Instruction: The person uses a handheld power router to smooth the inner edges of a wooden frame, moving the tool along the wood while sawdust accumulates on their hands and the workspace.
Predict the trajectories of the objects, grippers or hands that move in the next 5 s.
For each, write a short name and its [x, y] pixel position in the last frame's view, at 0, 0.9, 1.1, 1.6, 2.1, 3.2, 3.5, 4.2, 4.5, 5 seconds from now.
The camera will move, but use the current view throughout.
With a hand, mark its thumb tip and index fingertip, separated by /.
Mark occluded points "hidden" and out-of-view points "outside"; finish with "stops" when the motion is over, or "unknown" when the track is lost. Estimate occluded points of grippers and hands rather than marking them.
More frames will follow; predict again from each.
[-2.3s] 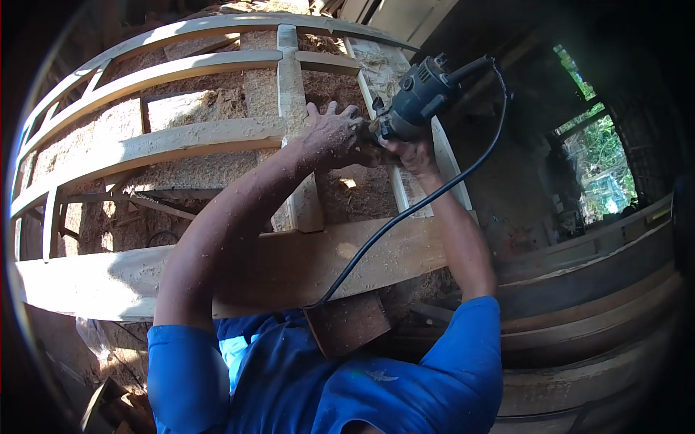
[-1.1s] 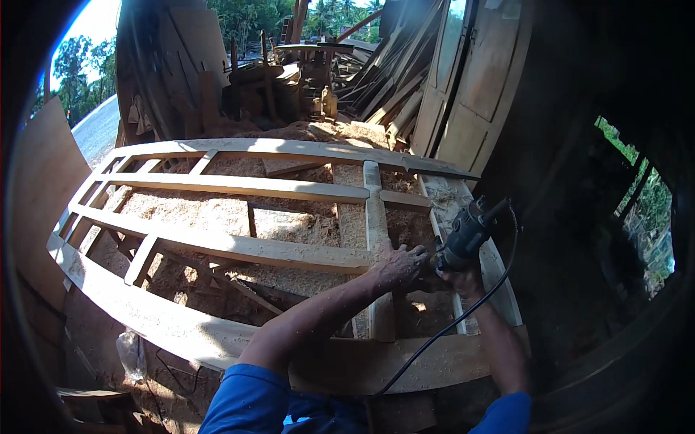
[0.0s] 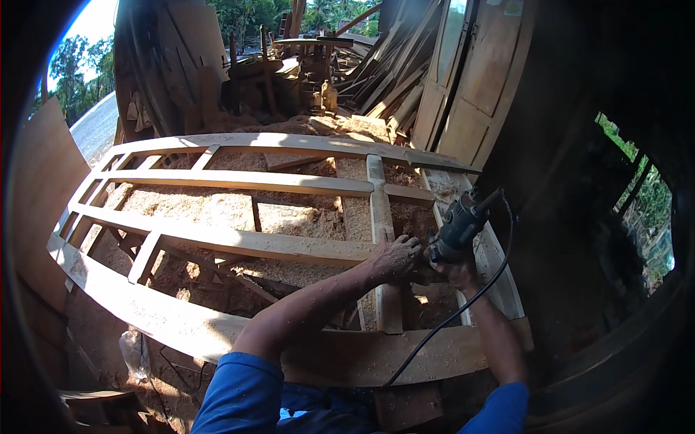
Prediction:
dark teal corded handheld router: [459, 228] [460, 222] [451, 224] [451, 223] [468, 225] [432, 221] [431, 219] [439, 223] [440, 216] [470, 224]
left hand: [424, 283]/[419, 250] [414, 271]/[421, 251] [408, 275]/[412, 253] [408, 275]/[412, 253] [427, 278]/[431, 255] [399, 286]/[399, 252] [395, 283]/[392, 253] [400, 280]/[398, 251] [403, 279]/[404, 246] [434, 284]/[435, 254]
right hand: [433, 262]/[443, 235] [434, 258]/[447, 228] [422, 262]/[436, 229] [421, 261]/[436, 226] [438, 258]/[451, 231] [404, 262]/[419, 225] [400, 260]/[413, 225] [408, 260]/[423, 226] [411, 257]/[429, 220] [442, 260]/[461, 227]

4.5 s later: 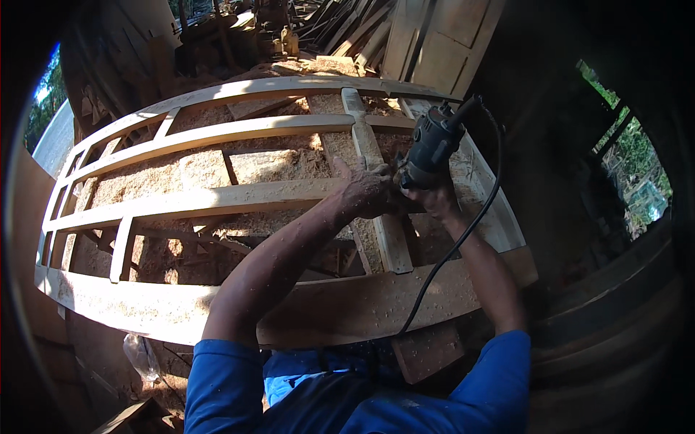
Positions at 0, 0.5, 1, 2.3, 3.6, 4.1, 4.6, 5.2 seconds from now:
dark teal corded handheld router: [432, 145] [463, 153] [466, 152] [429, 173] [452, 113] [399, 91] [394, 93] [394, 96]
left hand: [400, 215]/[395, 180] [431, 218]/[427, 187] [428, 209]/[429, 185] [396, 248]/[393, 204] [376, 182]/[355, 182] [371, 156]/[351, 138] [374, 147]/[363, 118] [370, 147]/[362, 124]
right hand: [406, 191]/[420, 151] [437, 192]/[454, 157] [442, 186]/[455, 160] [401, 226]/[420, 172] [422, 143]/[443, 119] [378, 120]/[390, 98] [373, 121]/[384, 97] [371, 125]/[383, 98]

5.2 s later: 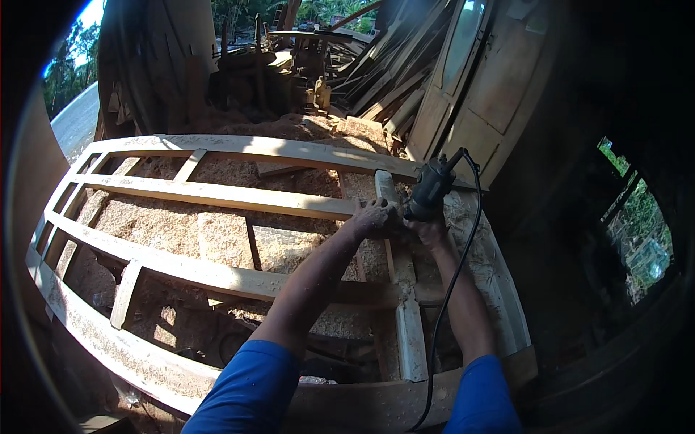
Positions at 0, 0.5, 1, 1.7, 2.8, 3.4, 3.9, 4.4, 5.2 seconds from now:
dark teal corded handheld router: [429, 190] [434, 193] [430, 188] [437, 208] [432, 196] [442, 227] [435, 213] [431, 210] [441, 231]
left hand: [397, 239]/[391, 212] [400, 248]/[395, 214] [397, 238]/[392, 211] [400, 253]/[397, 225] [396, 248]/[393, 219] [400, 278]/[403, 243] [393, 264]/[400, 230] [396, 264]/[398, 225] [413, 297]/[405, 268]
right hand: [404, 220]/[419, 192] [408, 228]/[423, 198] [404, 218]/[418, 195] [410, 242]/[424, 211] [405, 232]/[421, 201] [415, 265]/[430, 236] [408, 250]/[424, 219] [406, 248]/[424, 215] [419, 277]/[428, 232]

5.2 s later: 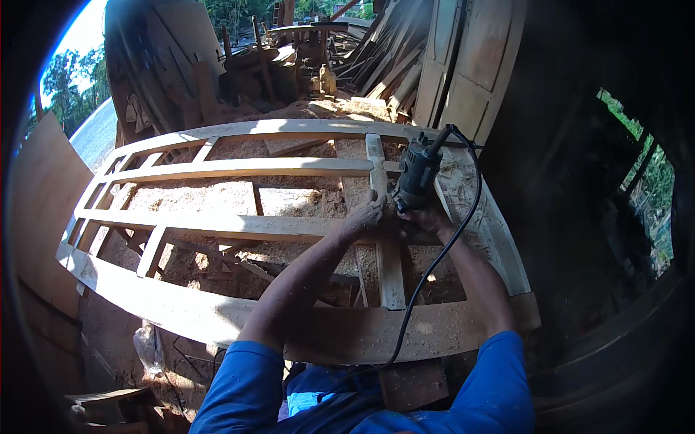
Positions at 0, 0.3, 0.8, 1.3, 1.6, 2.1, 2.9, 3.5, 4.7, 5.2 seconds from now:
dark teal corded handheld router: [417, 174] [412, 174] [419, 173] [420, 166] [413, 155] [412, 168] [421, 170] [404, 170] [437, 175] [430, 173]
left hand: [399, 240]/[392, 214] [393, 236]/[389, 217] [387, 220]/[385, 214] [385, 211]/[382, 197] [393, 204]/[382, 184] [387, 228]/[375, 191] [391, 230]/[389, 211] [391, 234]/[384, 215] [395, 218]/[398, 196] [396, 225]/[394, 199]
right hand: [397, 215]/[404, 175] [392, 213]/[397, 180] [390, 214]/[398, 182] [391, 204]/[399, 177] [391, 190]/[403, 161] [389, 212]/[400, 176] [406, 216]/[414, 179] [387, 215]/[402, 172] [418, 216]/[428, 178] [413, 217]/[424, 178]

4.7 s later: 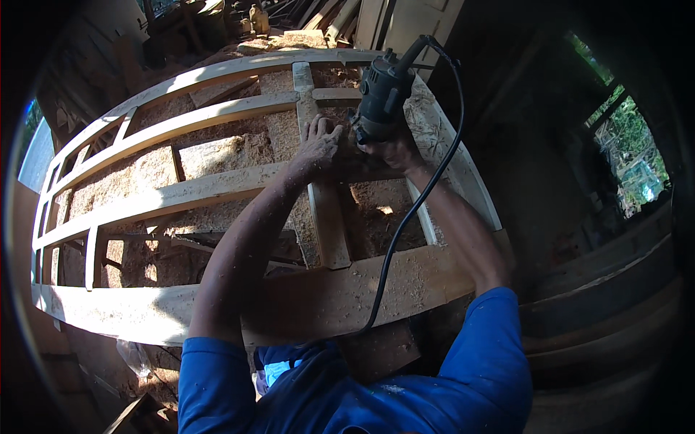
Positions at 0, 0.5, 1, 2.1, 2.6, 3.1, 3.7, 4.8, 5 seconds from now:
dark teal corded handheld router: [381, 98] [372, 96] [417, 100] [388, 101] [413, 103] [416, 101] [414, 102] [462, 89] [477, 83]
left hand: [337, 152]/[337, 127] [339, 160]/[333, 130] [368, 148]/[371, 125] [350, 158]/[347, 130] [390, 162]/[370, 128] [379, 152]/[376, 128] [381, 161]/[366, 130] [372, 155]/[368, 150] [371, 180]/[369, 172]
right hand: [360, 149]/[369, 102] [354, 150]/[364, 103] [395, 144]/[400, 111] [364, 150]/[375, 108] [394, 145]/[404, 111] [397, 139]/[411, 104] [393, 144]/[406, 110] [421, 101]/[438, 88] [441, 96]/[453, 85]

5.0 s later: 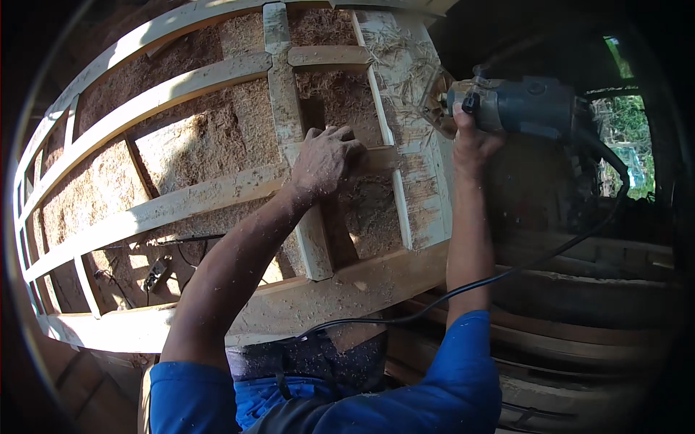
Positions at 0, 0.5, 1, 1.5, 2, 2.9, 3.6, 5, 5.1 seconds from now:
dark teal corded handheld router: [510, 106] [498, 92] [410, 88] [426, 96] [416, 100] [424, 134] [422, 110] [426, 118] [421, 103]
left hand: [355, 163]/[353, 152] [353, 173]/[355, 159] [375, 136]/[348, 86] [377, 139]/[354, 84] [370, 124]/[353, 94] [370, 148]/[362, 118] [367, 126]/[359, 88] [362, 135]/[363, 96] [360, 122]/[361, 82]
right hand: [462, 106]/[479, 91] [447, 109]/[462, 89] [372, 129]/[369, 103] [386, 140]/[389, 89] [386, 143]/[385, 105] [400, 154]/[400, 119] [396, 136]/[392, 118] [383, 149]/[385, 106] [389, 134]/[381, 105]

